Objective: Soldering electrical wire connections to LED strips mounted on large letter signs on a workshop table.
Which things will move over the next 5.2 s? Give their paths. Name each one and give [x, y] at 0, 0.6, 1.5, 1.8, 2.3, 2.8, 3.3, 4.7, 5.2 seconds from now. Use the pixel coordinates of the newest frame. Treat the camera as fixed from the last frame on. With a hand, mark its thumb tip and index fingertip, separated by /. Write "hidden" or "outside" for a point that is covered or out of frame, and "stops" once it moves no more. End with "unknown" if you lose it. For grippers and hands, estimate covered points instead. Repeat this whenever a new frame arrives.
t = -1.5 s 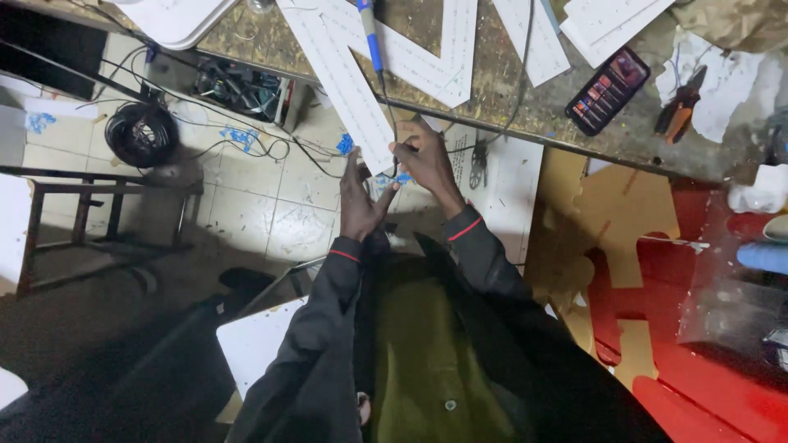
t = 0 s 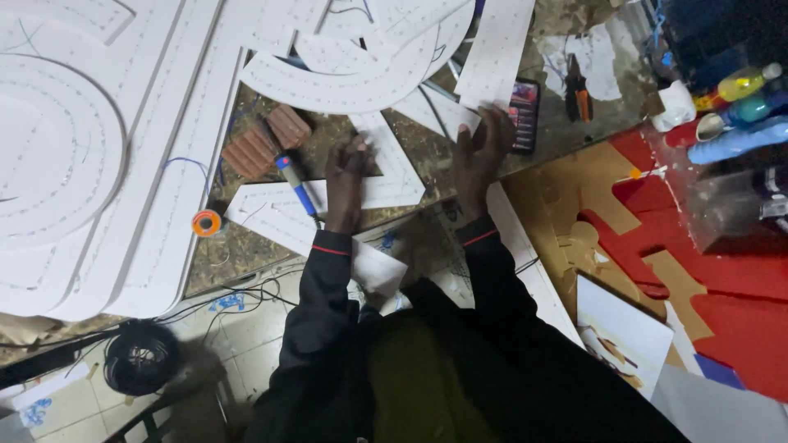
blue-handled soldering iron: [287, 169] [287, 169] [256, 188] [253, 187] [245, 177] [248, 175] [251, 177] [246, 172] [246, 172]
ridged brown brick: [266, 141] [266, 141] [265, 141] [267, 135] [265, 135] [264, 139] [267, 138] [264, 123] [264, 123]
white letter M sign: [495, 43] outside outside outside outside outside outside hidden hidden
curved white letter sign: [339, 89] [358, 76] [350, 79] stops
left hand: [362, 141]/[355, 133] [372, 92]/[342, 87] [263, 214]/[262, 217] [260, 212]/[258, 214] [245, 199]/[237, 196] [250, 198]/[239, 190] [253, 217]/[233, 200] [184, 344]/[183, 339] [121, 404]/[125, 398]
right hand: [461, 124]/[477, 108] [475, 67]/[501, 47] [291, 149]/[282, 99] [284, 162]/[298, 110] [290, 169]/[300, 115] [286, 171]/[295, 122] [289, 167]/[298, 123] [186, 361]/[167, 347] [154, 403]/[153, 395]

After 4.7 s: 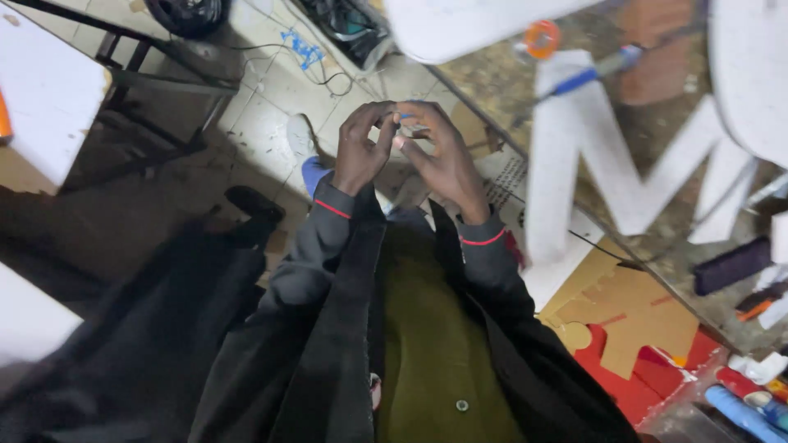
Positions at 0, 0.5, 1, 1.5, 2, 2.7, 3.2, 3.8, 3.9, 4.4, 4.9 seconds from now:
coil of black cable: [188, 12] [191, 9] [194, 7] [196, 4] [217, 38] [233, 47] [298, 87] [308, 103] [316, 100] [335, 115] [412, 171]
left hand: [393, 114]/[397, 108] [218, 50]/[222, 49] [240, 60]/[240, 58] [238, 28]/[209, 8] [249, 41]/[240, 45] [274, 60]/[262, 56] [296, 77]/[290, 90] [327, 124]/[317, 117] [335, 127]/[327, 117] [367, 140]/[351, 125] [425, 189]/[416, 184]
right hand: [394, 137]/[396, 106] [248, 90]/[247, 78] [262, 94]/[260, 89] [255, 70]/[256, 63] [277, 70]/[282, 60] [289, 80]/[294, 78] [307, 65]/[319, 64] [284, 83]/[298, 74] [289, 82]/[308, 73] [335, 108]/[351, 89] [426, 177]/[441, 156]

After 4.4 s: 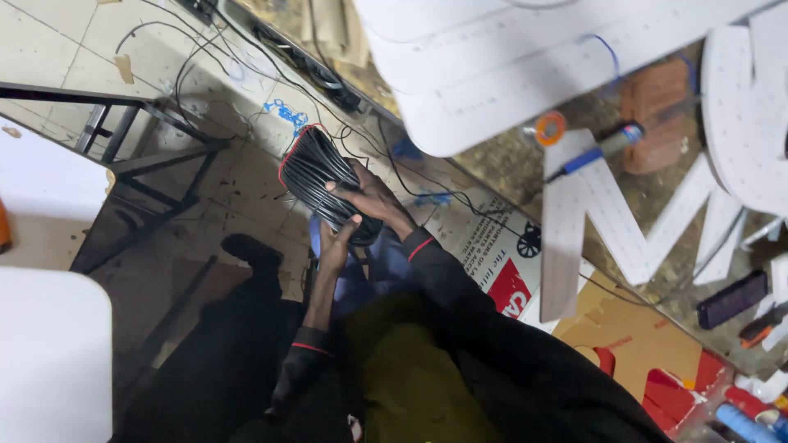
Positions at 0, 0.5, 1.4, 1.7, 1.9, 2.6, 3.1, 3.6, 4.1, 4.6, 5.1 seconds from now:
coil of black cable: [326, 185] [401, 230] [521, 299] [552, 315] [538, 298] [578, 328] stops
black cable end with blue wire: hidden hidden hidden hidden hidden hidden [548, 329] [534, 362] [578, 392] [580, 393] [582, 414]
left hand: [360, 212]/[343, 195] [422, 257]/[411, 245] [571, 371]/[550, 342] [602, 406]/[581, 381] [571, 365]/[581, 338] [601, 366]/[616, 346] [559, 339]/[565, 354] [538, 350]/[544, 354] [573, 381]/[577, 380] [548, 412]/[557, 400] [582, 404]/[588, 398]
right hand: [328, 186]/[341, 162] [423, 252]/[434, 224] [562, 330]/[562, 315] [607, 355]/[589, 357] [574, 344]/[568, 341] [579, 345]/[579, 335] [590, 329]/[579, 311] [566, 336]/[579, 324] [586, 400]/[576, 385] [596, 429]/[577, 412] [603, 424]/[579, 403]

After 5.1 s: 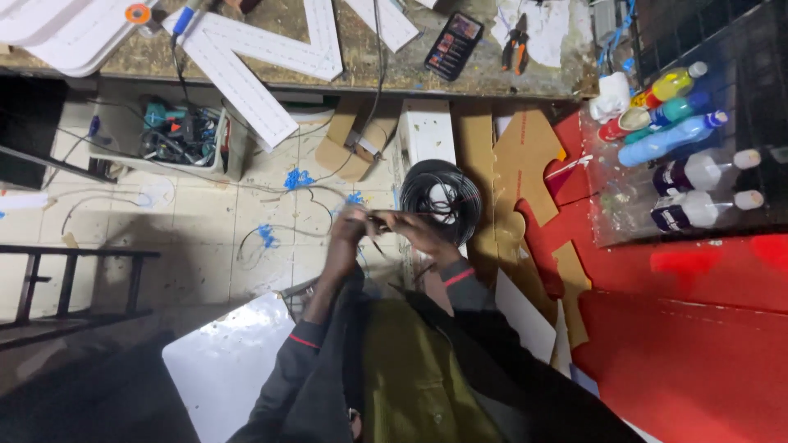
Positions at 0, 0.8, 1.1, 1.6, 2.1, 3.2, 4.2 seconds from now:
black cable end with blue wire: [373, 224] [352, 190] [336, 196] [325, 188] [322, 178] [229, 168] [245, 149]
left hand: [362, 213]/[371, 208] [372, 232]/[378, 217] [305, 208]/[324, 168] [317, 216]/[318, 200] [354, 225]/[352, 228] [165, 153]/[193, 136] [193, 117]/[217, 102]
right hand: [384, 216]/[366, 217] [337, 191]/[327, 201] [348, 215]/[347, 227] [328, 202]/[326, 216] [309, 174]/[300, 183] [299, 174]/[289, 176] [279, 162]/[273, 172]

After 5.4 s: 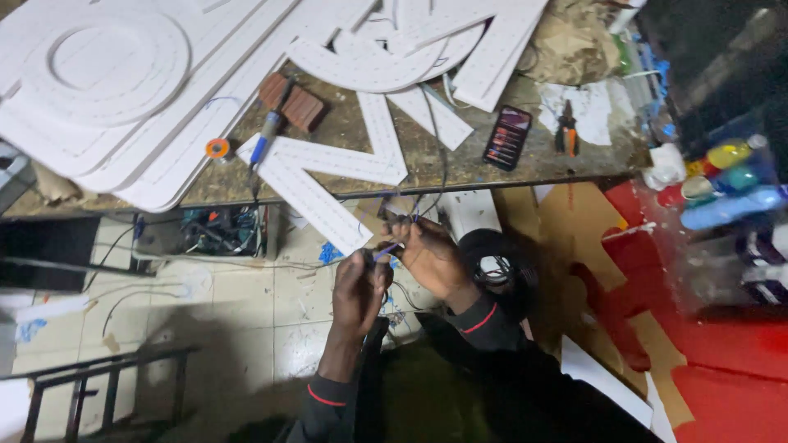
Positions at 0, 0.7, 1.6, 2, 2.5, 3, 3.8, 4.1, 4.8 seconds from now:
black cable end with blue wire: [388, 249] [467, 205] [458, 181] [376, 195] [318, 220] [336, 217] [337, 218] [292, 202] [184, 228]
orange and black pliers: [566, 129] [566, 129] [509, 176] [416, 208] [369, 231] [390, 229] [382, 236] [356, 241] [286, 261]
left hand: [358, 252]/[381, 261] [471, 204]/[472, 213] [468, 182]/[466, 192] [395, 193]/[391, 202] [338, 221]/[339, 222] [359, 224]/[362, 219] [349, 220]/[358, 221] [283, 196]/[297, 187] [152, 189]/[154, 188]
right hand: [410, 226]/[402, 231] [500, 183]/[499, 185] [495, 182]/[480, 173] [414, 228]/[399, 214] [370, 250]/[356, 234] [396, 247]/[382, 226] [384, 252]/[375, 244] [353, 258]/[342, 249] [303, 280]/[282, 254]

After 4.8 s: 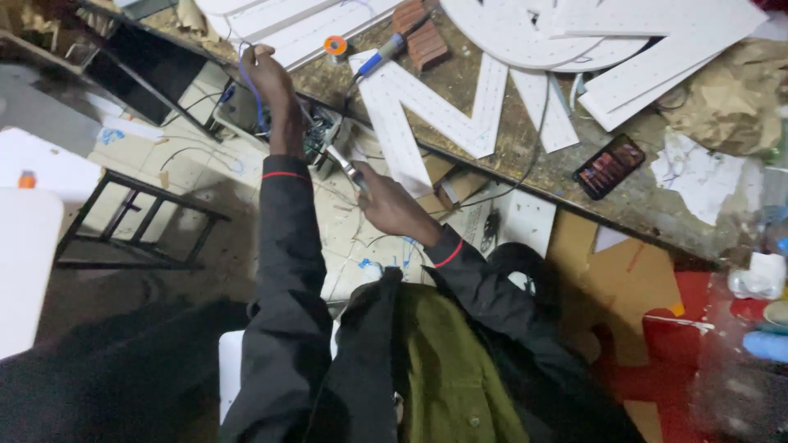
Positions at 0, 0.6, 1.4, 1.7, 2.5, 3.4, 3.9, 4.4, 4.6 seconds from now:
black cable end with blue wire: [277, 105] [298, 143] [374, 183] [380, 161] [404, 186] [400, 181] [368, 156] [344, 102] [354, 75]
orange and black pliers: [353, 174] [415, 251] [447, 164] [464, 186] [461, 204] [439, 202] [422, 196] [398, 174] [391, 146]
left hand: [268, 57]/[270, 56] [226, 52]/[242, 56] [347, 227]/[357, 206] [362, 193]/[362, 187] [403, 175]/[407, 182] [406, 173]/[411, 179] [372, 144]/[391, 155] [322, 65]/[350, 66] [329, 31]/[343, 36]
right hand: [359, 198]/[352, 167] [415, 270]/[406, 234] [432, 190]/[425, 171] [447, 205]/[443, 178] [463, 216]/[450, 188] [443, 214]/[430, 190] [419, 208]/[404, 192] [387, 187]/[380, 179] [379, 157]/[384, 147]

